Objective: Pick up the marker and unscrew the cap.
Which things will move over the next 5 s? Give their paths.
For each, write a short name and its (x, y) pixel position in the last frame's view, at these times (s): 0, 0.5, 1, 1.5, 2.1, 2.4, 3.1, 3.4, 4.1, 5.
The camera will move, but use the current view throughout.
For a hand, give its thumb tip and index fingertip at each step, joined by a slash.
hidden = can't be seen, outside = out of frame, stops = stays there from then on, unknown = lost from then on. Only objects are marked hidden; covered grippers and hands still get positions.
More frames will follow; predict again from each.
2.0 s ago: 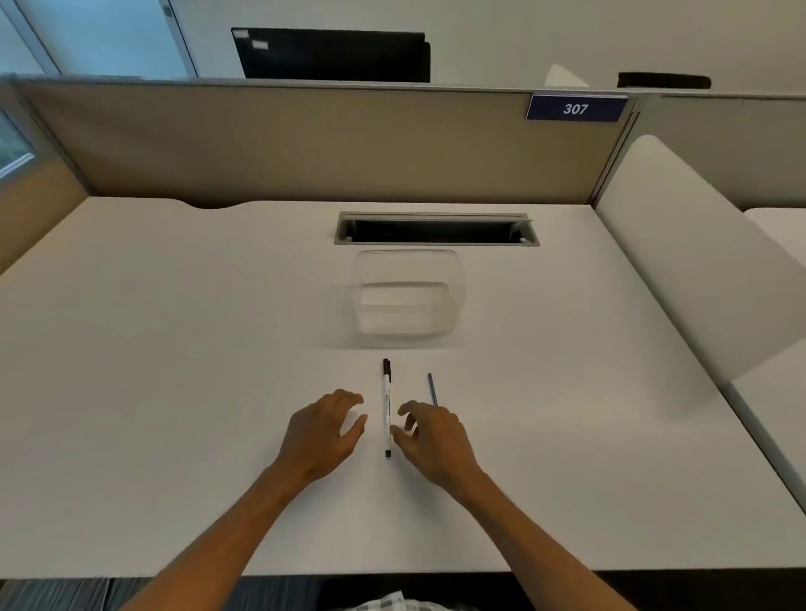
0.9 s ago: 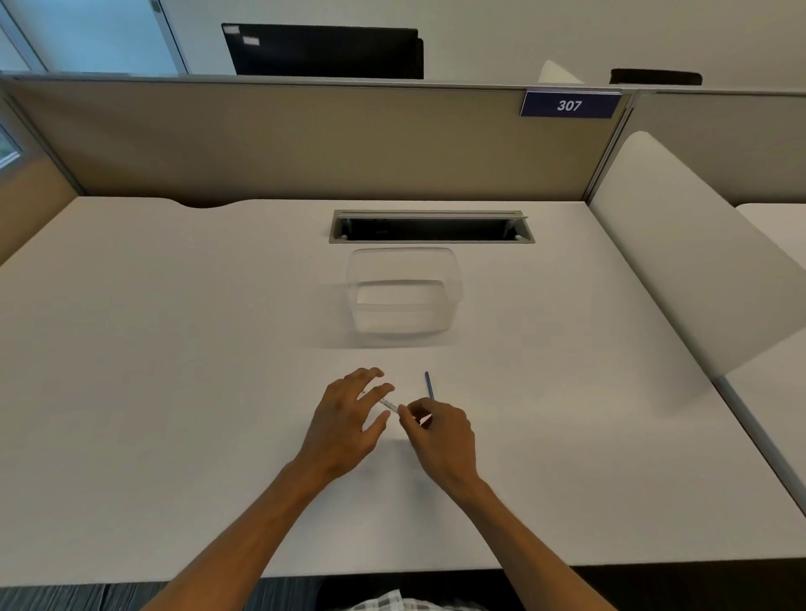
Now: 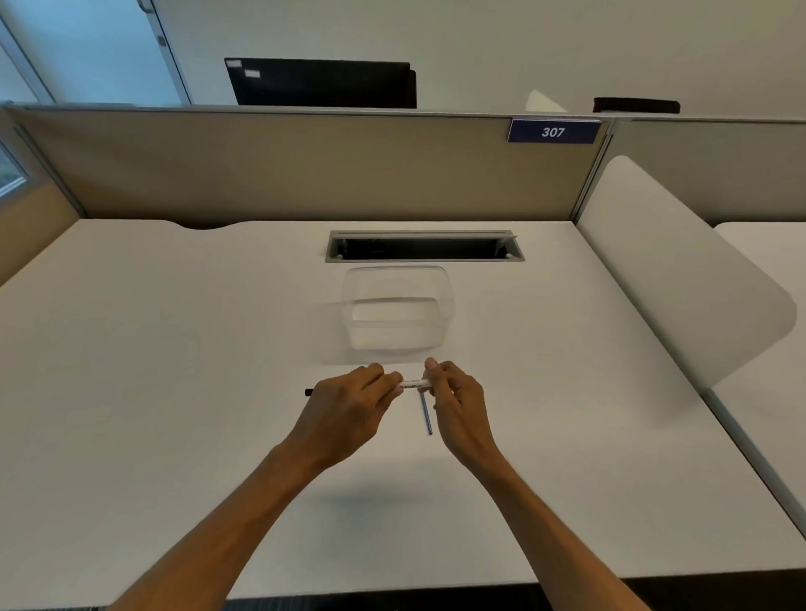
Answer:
white marker with black cap: (375, 387) (371, 374) (375, 357) (376, 339) (376, 334) (373, 331) (375, 332) (372, 332) (368, 327) (368, 334)
left hand: (400, 389)/(398, 379) (403, 374)/(394, 375) (402, 358)/(397, 376) (406, 346)/(396, 338) (405, 339)/(402, 334) (400, 340)/(397, 327) (404, 332)/(405, 333) (402, 344)/(394, 329) (402, 328)/(398, 332) (405, 329)/(403, 346)
right hand: (431, 360)/(416, 388) (431, 338)/(425, 393) (432, 319)/(422, 361) (437, 308)/(431, 357) (433, 297)/(428, 342) (436, 303)/(424, 344) (438, 296)/(426, 330) (434, 304)/(429, 351) (431, 296)/(423, 335) (444, 292)/(436, 334)

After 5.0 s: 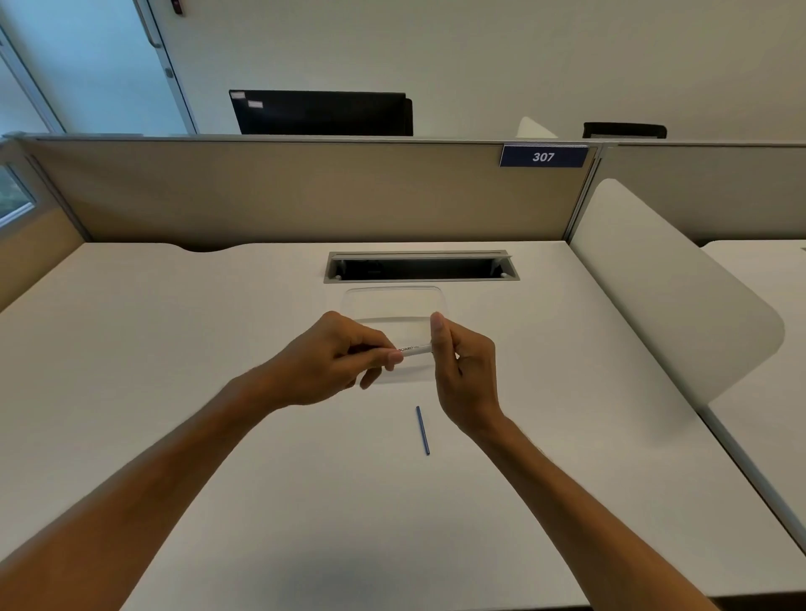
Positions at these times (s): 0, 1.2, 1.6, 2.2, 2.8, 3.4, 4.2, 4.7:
white marker with black cap: (363, 355) (350, 332) (350, 335) (352, 338) (354, 344) (355, 339) stops
left hand: (398, 350)/(397, 366) (383, 331)/(386, 326) (382, 343)/(381, 331) (381, 348)/(381, 339) (377, 354)/(374, 344) (379, 346)/(378, 336) (382, 339)/(383, 331) (382, 342)/(385, 334)
right hand: (436, 314)/(430, 355) (423, 320)/(418, 335) (420, 330)/(414, 342) (427, 331)/(418, 344) (425, 331)/(416, 348) (422, 326)/(414, 336) (424, 333)/(421, 328) (425, 327)/(419, 339)

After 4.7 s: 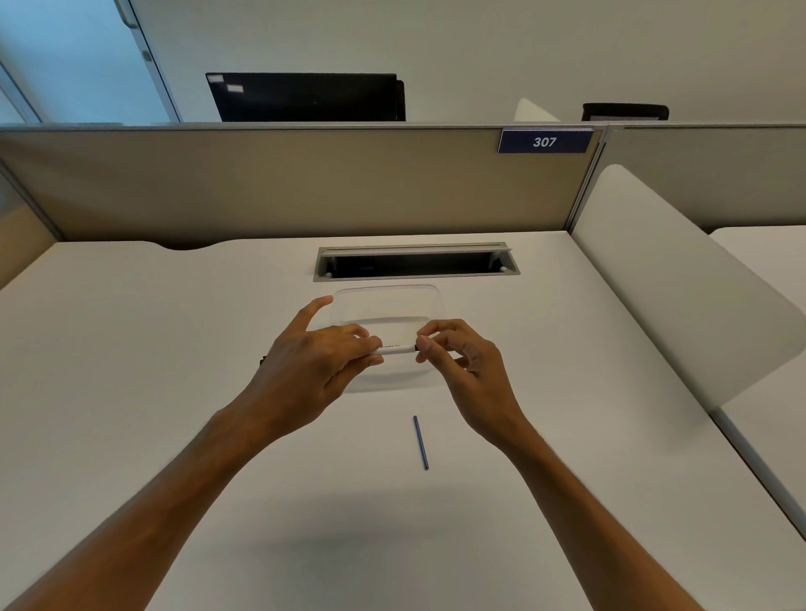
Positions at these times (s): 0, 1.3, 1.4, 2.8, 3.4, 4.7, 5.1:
right hand: (420, 341)/(414, 355) (410, 347)/(410, 343) (410, 341)/(410, 339) (409, 340)/(406, 353) (405, 349)/(408, 340) (410, 347)/(409, 350) (418, 336)/(408, 346)

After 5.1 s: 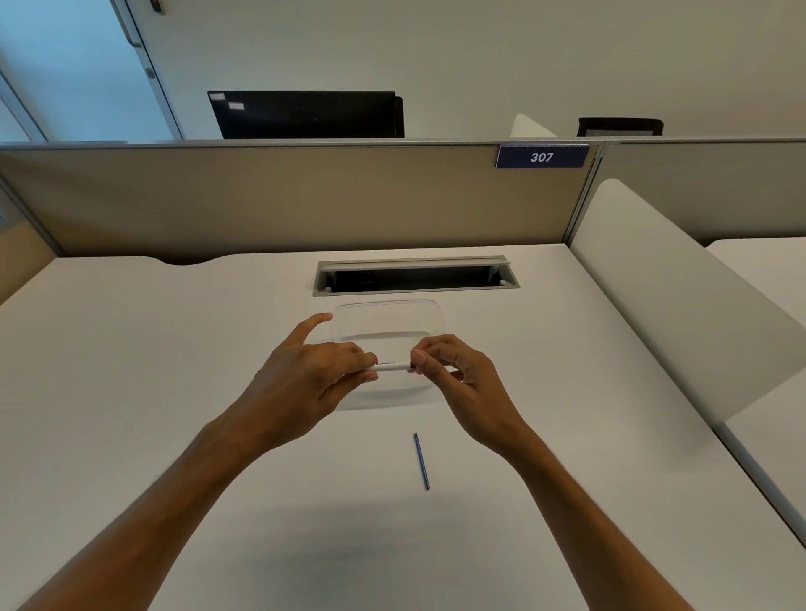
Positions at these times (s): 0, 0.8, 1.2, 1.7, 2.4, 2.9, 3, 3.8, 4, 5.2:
white marker with black cap: (339, 369) (343, 371) (344, 369) (349, 363) (329, 373) (329, 363) stops
left hand: (368, 378)/(372, 367) (370, 385)/(375, 370) (377, 377)/(385, 362) (387, 369)/(393, 356) (387, 373)/(417, 338) (375, 375)/(380, 363) (374, 372)/(378, 361) (366, 376)/(350, 373) (366, 376)/(350, 374) (378, 376)/(357, 376)
right hand: (419, 357)/(409, 367) (413, 338)/(421, 388) (413, 336)/(419, 387) (413, 331)/(418, 381) (406, 330)/(414, 381) (405, 332)/(406, 362) (406, 333)/(405, 357) (416, 350)/(404, 369) (413, 360)/(408, 365) (428, 356)/(418, 369)

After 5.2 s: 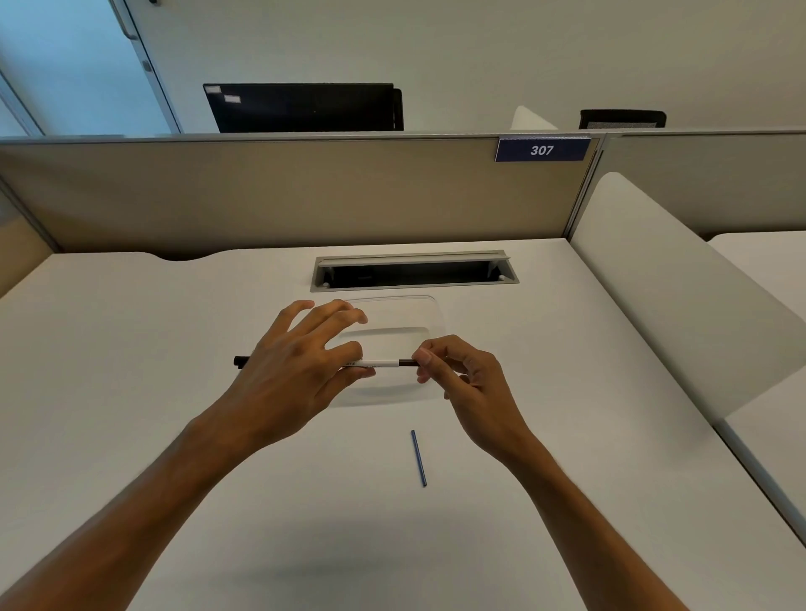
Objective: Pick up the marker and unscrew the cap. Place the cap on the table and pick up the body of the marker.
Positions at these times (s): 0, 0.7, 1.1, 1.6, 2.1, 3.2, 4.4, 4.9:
white marker with black cap: (317, 363) (314, 361) (314, 361) (314, 363) (309, 367) (290, 399) stops
small black marker end plug: (408, 363) (404, 362) (402, 362) (401, 363) (404, 368) (395, 409) (379, 445) (378, 449)
left hand: (372, 374)/(351, 373) (361, 375)/(349, 371) (359, 376)/(349, 373) (357, 379)/(347, 373) (354, 382)/(344, 377) (341, 405)/(332, 404) (328, 405)/(319, 406) (325, 401)/(318, 405)
right hand: (423, 354)/(413, 367) (415, 353)/(406, 369) (411, 362)/(412, 360) (411, 358)/(408, 364) (413, 371)/(415, 365) (413, 417)/(416, 414) (376, 460)/(387, 458) (369, 465)/(384, 465)

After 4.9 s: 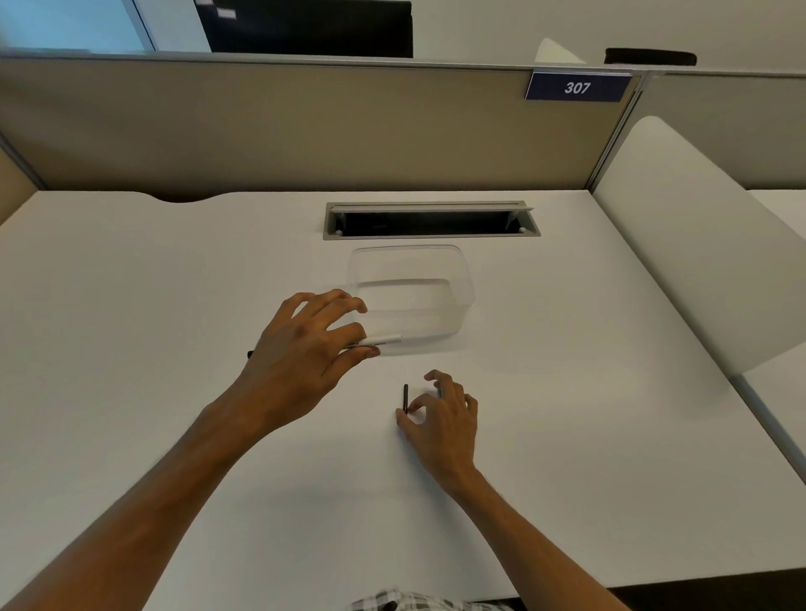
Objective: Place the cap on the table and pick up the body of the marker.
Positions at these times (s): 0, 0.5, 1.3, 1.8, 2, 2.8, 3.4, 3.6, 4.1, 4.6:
white marker with black cap: (325, 346) (323, 342) (365, 355) (413, 362) (425, 366) (441, 357) (440, 359) (436, 363) (407, 382) (375, 407)
left hand: (371, 348)/(356, 352) (367, 346)/(353, 347) (399, 347)/(390, 345) (437, 335)/(428, 337) (439, 331)/(427, 336) (415, 354)/(412, 351) (413, 360)/(416, 358) (406, 368)/(408, 365) (353, 412)/(340, 384) (335, 429)/(319, 392)
right hand: (396, 413)/(409, 413) (397, 416)/(410, 415) (413, 368)/(404, 362) (425, 366)/(386, 388) (433, 379)/(409, 397) (467, 366)/(457, 361) (449, 354)/(445, 358) (435, 359)/(433, 365) (394, 386)/(402, 382) (372, 416)/(379, 410)

